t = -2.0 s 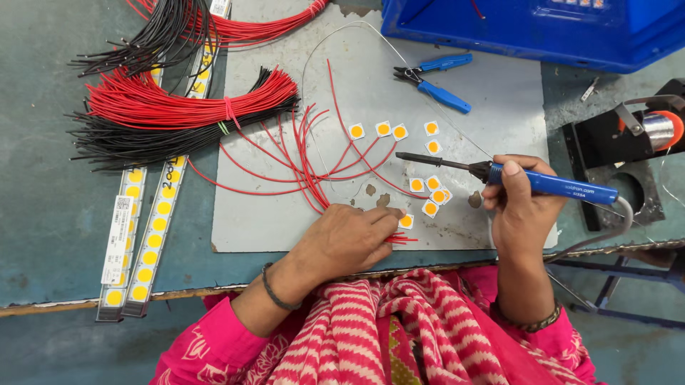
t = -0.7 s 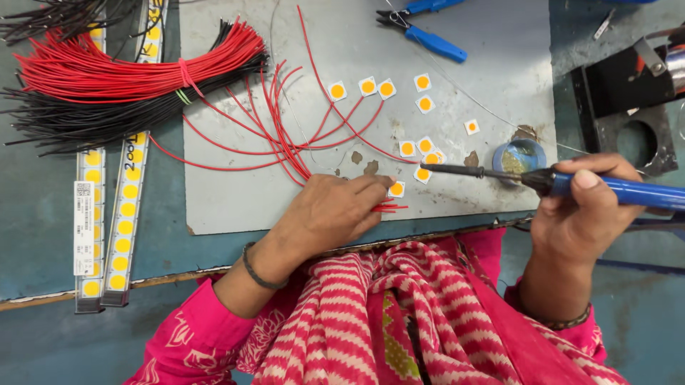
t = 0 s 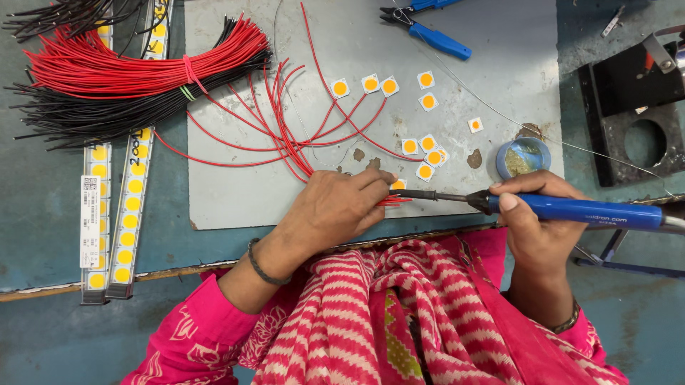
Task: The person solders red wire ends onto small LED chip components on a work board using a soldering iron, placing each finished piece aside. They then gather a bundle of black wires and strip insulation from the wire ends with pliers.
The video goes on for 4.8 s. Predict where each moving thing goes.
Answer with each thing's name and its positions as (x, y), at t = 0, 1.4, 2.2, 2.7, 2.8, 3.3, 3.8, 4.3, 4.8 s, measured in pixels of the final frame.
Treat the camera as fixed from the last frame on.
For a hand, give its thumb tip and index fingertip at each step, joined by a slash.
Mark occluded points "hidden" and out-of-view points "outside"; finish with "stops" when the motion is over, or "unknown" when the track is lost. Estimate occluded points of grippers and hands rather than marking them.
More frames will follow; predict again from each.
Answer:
blue soldering iron: (519, 205) (510, 224) (517, 222) (515, 187) (487, 184) (468, 179) (445, 173) (441, 173) (433, 181)
small bunch of loose red wires: (300, 163) (299, 161) (298, 159) (296, 161) (291, 161) (285, 157) (293, 160) stops
white and yellow LED chip: (398, 186) (398, 186) (398, 186) (398, 186) (395, 176) (394, 149) (399, 191) (408, 147) (408, 147)
white and yellow LED chip: (425, 171) (425, 171) (425, 171) (425, 171) (425, 171) (425, 171) (411, 181) (409, 185) (399, 191)
left hand: (382, 211)/(384, 189) (382, 209)/(381, 192) (380, 207)/(381, 193) (380, 209)/(379, 195) (376, 202)/(372, 187) (372, 177)/(374, 164) (374, 205)/(376, 193) (375, 196)/(377, 182) (377, 215)/(376, 198)
right hand: (507, 194)/(504, 192) (493, 216)/(494, 205) (504, 214)/(505, 208) (502, 195)/(505, 172) (464, 191)/(470, 174) (437, 193)/(458, 174) (413, 187)/(435, 167) (406, 193)/(430, 167) (402, 202)/(423, 179)

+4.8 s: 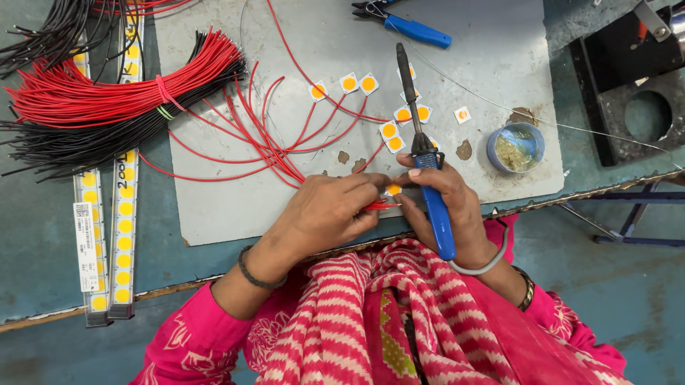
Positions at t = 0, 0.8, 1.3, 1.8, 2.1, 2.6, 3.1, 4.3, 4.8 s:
blue soldering iron: (428, 174) (541, 213) (513, 215) (520, 225) (508, 223) (503, 226) (532, 215) (439, 162) (428, 167)
white and yellow LED chip: (393, 188) (391, 148) stops
white and yellow LED chip: (432, 147) (432, 147) (432, 147) (432, 147) (432, 147) (432, 147) (432, 147) (403, 179) (396, 182)
left hand: (375, 213)/(372, 197) (379, 206)/(384, 187) (383, 207)/(387, 185) (381, 205)/(385, 185) (381, 203)/(388, 183) (381, 204)/(387, 183) (381, 206)/(386, 187) (371, 185)/(378, 163) (369, 199)/(371, 188)
right hand: (399, 198)/(417, 174) (558, 201)/(551, 195) (507, 205)/(503, 199) (511, 216)/(511, 208) (496, 217)/(498, 207) (492, 220)/(495, 212) (528, 211)/(524, 199) (412, 183)/(429, 162) (400, 192)/(420, 168)

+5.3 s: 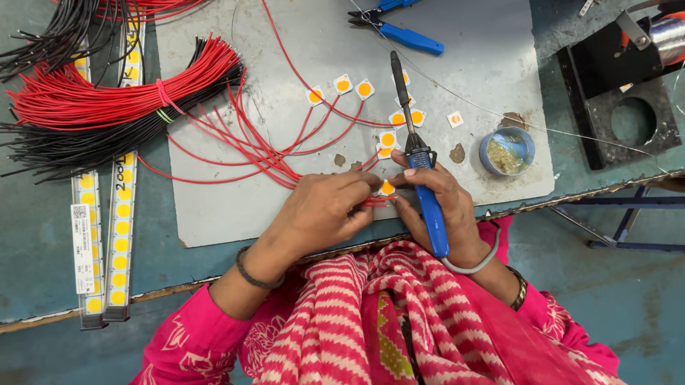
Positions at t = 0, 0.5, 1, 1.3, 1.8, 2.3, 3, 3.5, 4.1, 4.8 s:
blue soldering iron: (422, 174) (462, 183) (538, 225) (513, 216) (496, 223) (502, 217) (514, 217) (501, 217) (513, 161) (453, 154)
small bunch of loose red wires: (280, 169) (283, 169) (289, 170) (291, 170) (289, 169) (289, 167) (292, 169) (291, 169) (279, 170) (260, 177)
white and yellow LED chip: (386, 188) (391, 188) (391, 188) (391, 188) (391, 188) (391, 188) (391, 188) (391, 188) (382, 185) (362, 136)
left hand: (367, 208)/(368, 193) (372, 208)/(379, 187) (379, 206)/(378, 192) (379, 207)/(376, 193) (378, 206)/(374, 194) (378, 207)/(377, 193) (377, 205)/(375, 195) (378, 205)/(375, 195) (369, 202)/(371, 187) (355, 174)/(355, 162)
right hand: (394, 197)/(412, 174) (443, 188)/(453, 164) (542, 219)/(545, 207) (501, 207)/(504, 200) (478, 214)/(485, 210) (486, 210)/(493, 204) (499, 206)/(506, 199) (487, 208)/(493, 200) (511, 179)/(513, 150) (426, 177)/(438, 156)

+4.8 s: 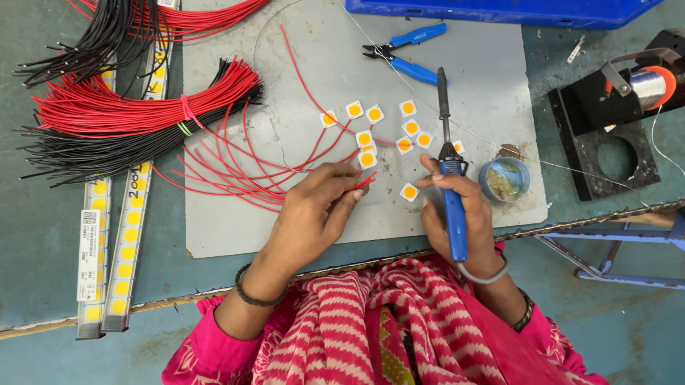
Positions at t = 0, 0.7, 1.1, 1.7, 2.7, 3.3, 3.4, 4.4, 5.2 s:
blue soldering iron: (452, 180) (434, 182) (440, 183) (438, 182) (430, 191) (419, 204) (421, 205) (503, 249) (509, 253)
small bunch of loose red wires: (265, 192) (270, 193) (269, 194) (268, 194) (282, 197) (277, 200) (277, 200) (286, 199) (286, 198)
white and yellow LED chip: (410, 192) (408, 197) (407, 197) (407, 197) (401, 201) (388, 216) (388, 216) (393, 213) (393, 213)
left hand: (358, 194)/(359, 182) (370, 211)/(370, 196) (368, 211)/(363, 185) (364, 209)/(352, 199) (371, 226)/(368, 219) (366, 233)/(366, 225) (368, 234)/(365, 224) (375, 232)/(376, 216) (376, 231)/(376, 220)
right hand: (425, 200)/(438, 180) (405, 206)/(422, 183) (413, 206)/(428, 183) (413, 205)/(427, 184) (404, 211)/(418, 191) (391, 227)/(407, 205) (393, 227)/(409, 204) (490, 237)/(488, 228) (495, 242)/(498, 233)

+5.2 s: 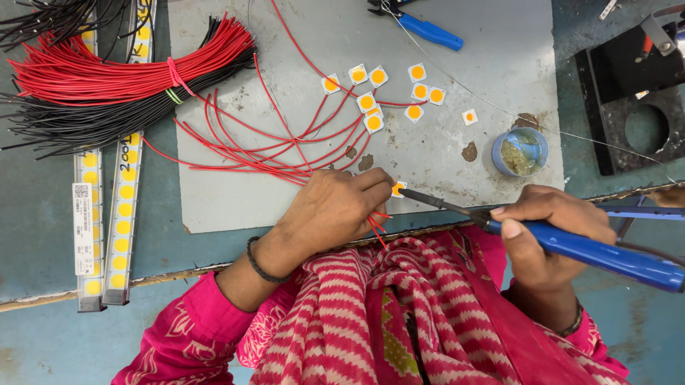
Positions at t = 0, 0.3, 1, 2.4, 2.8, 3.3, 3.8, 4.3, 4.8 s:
blue soldering iron: (519, 230) (507, 230) (503, 241) (450, 118) (449, 144) (436, 158) (428, 170) (462, 178) (552, 221)
small bunch of loose red wires: (287, 172) (287, 174) (288, 172) (261, 159) (277, 169) (276, 170) (276, 173) (282, 170) (286, 168)
white and yellow LED chip: (420, 92) (420, 92) (420, 92) (415, 135) (416, 162) (407, 171) (398, 182) stops
left hand: (380, 206)/(380, 195) (381, 208)/(384, 191) (384, 208)/(382, 192) (358, 160)/(358, 147) (375, 185)/(379, 172) (376, 196)/(374, 185) (377, 202)/(372, 189) (380, 203)/(383, 181) (384, 203)/(383, 185)
right hand: (506, 219)/(508, 210) (492, 220)/(495, 212) (490, 232)/(492, 224) (427, 150)/(437, 119) (424, 171)/(437, 143) (410, 183)/(425, 156) (403, 191)/(417, 169) (446, 189)/(456, 164) (555, 213)/(553, 202)

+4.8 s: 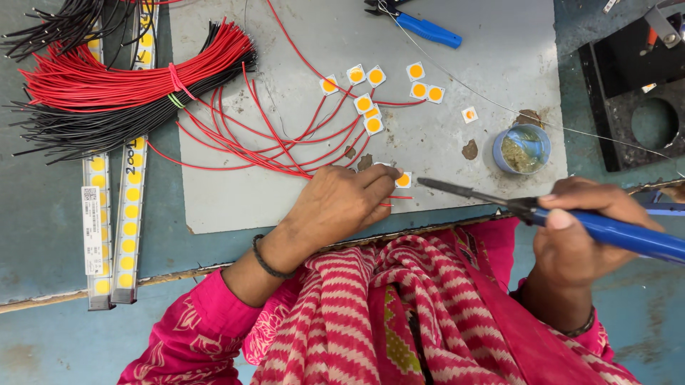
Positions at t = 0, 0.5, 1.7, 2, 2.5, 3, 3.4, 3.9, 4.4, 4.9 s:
blue soldering iron: (557, 219) (519, 211) (506, 223) (522, 224) (508, 224) (558, 208) (516, 106) (486, 79) (469, 120) (467, 150)
small bunch of loose red wires: (289, 169) (291, 169) (291, 169) (291, 168) (293, 169) (293, 169) (293, 171) (278, 170) (260, 167) (282, 169)
white and yellow LED chip: (402, 180) (402, 180) (402, 180) (402, 180) (402, 180) (402, 180) (402, 180) (394, 123) (362, 102) (361, 111)
white and yellow LED chip: (436, 94) (436, 94) (436, 94) (436, 94) (436, 94) (436, 94) (436, 94) (440, 105) (427, 163) (427, 163)
left hand: (387, 203)/(386, 184) (388, 208)/(385, 186) (388, 203)/(385, 186) (387, 203)/(385, 182) (389, 203)/(386, 184) (392, 204)/(388, 186) (391, 206)/(388, 190) (378, 171)/(375, 151) (354, 148)/(357, 130) (382, 185)/(385, 170)
right hand: (560, 211)/(558, 199) (501, 203)/(504, 194) (487, 213)/(493, 205) (501, 214)/(508, 203) (489, 216)/(494, 206) (549, 196)/(548, 182) (488, 116)/(508, 92) (473, 116)/(479, 83) (452, 148)/(460, 115) (436, 172)/(454, 149)

